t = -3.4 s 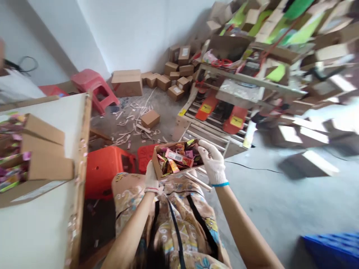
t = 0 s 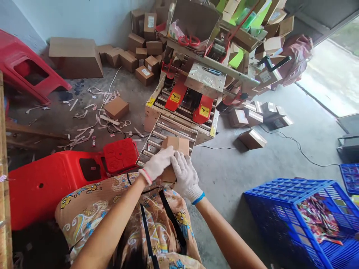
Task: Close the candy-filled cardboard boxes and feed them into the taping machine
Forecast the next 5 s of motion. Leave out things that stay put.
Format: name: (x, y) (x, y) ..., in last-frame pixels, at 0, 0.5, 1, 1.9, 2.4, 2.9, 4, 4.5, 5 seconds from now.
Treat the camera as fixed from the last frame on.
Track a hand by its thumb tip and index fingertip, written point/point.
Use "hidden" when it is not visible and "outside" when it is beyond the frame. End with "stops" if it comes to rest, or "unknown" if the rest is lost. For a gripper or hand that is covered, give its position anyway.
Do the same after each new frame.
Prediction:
candy-filled cardboard box: outside outside outside outside (84, 192) (165, 161) (166, 162) (170, 160) (171, 159)
left hand: (168, 158)/(171, 152) outside outside unknown

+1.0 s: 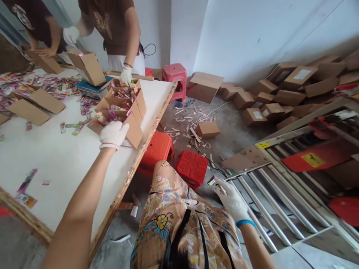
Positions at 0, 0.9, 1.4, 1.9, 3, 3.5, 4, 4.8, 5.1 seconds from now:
candy-filled cardboard box: (115, 125) (123, 165) (211, 164) (274, 202) (270, 205) (279, 208) (281, 208) (287, 213) (288, 209)
right hand: (217, 188)/(215, 181) (147, 177)/(147, 166) (229, 172)/(234, 165) (313, 211)/(313, 199) (310, 192)/(304, 186) (279, 203)/(291, 193) (291, 212)/(313, 200) (285, 211)/(280, 205) (286, 205)/(281, 204)

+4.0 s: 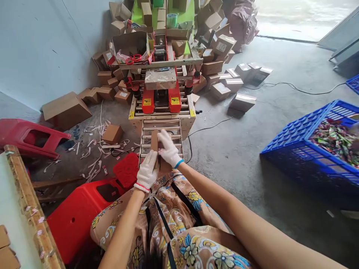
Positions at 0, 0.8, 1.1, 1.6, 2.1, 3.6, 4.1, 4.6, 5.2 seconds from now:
candy-filled cardboard box: (160, 151) (161, 150) (161, 147) (161, 151) (162, 137) hidden hidden hidden hidden
candy-filled cardboard box: hidden hidden hidden hidden hidden outside outside (142, 156) (146, 147)
left hand: (156, 167)/(157, 153) (147, 159)/(150, 151) (156, 159)/(151, 148) (161, 160)/(159, 151) (136, 162)/(140, 159) outside outside (139, 165)/(139, 160) (145, 149)/(136, 144)
right hand: (161, 150)/(158, 135) (159, 153)/(158, 151) (158, 148)/(159, 149) (166, 151)/(164, 146) (162, 154)/(157, 138) outside outside/(42, 263) (160, 144)/(164, 141) (157, 136)/(158, 137)

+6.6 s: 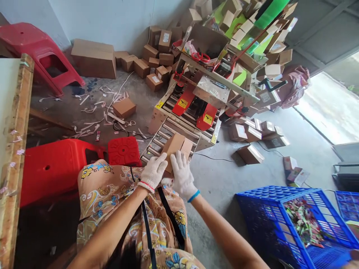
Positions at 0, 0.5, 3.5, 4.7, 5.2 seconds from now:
candy-filled cardboard box: (176, 153) (192, 114) hidden hidden hidden
candy-filled cardboard box: outside outside (162, 151) (163, 150) (167, 154)
left hand: (166, 162)/(165, 156) (114, 164)/(115, 158) (171, 150)/(160, 137) (170, 157)/(159, 144) (173, 167)/(165, 150)
right hand: (169, 171)/(172, 154) (187, 119)/(189, 112) unknown

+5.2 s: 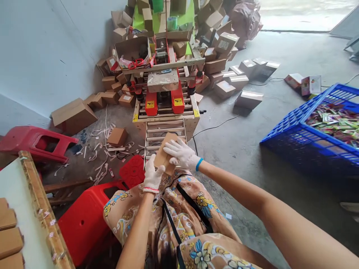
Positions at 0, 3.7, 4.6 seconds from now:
candy-filled cardboard box: (10, 243) (166, 147) (163, 148)
left hand: (164, 163)/(154, 154) (156, 153)/(148, 147) (160, 154)/(154, 151)
right hand: (169, 159)/(164, 147) (181, 151)/(168, 136) (163, 152)/(159, 144)

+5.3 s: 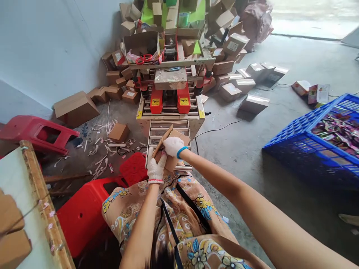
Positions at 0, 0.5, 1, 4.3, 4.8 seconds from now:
right hand: (167, 147)/(168, 145) (164, 151)/(165, 151) (165, 149)/(159, 140) outside outside/(93, 249)

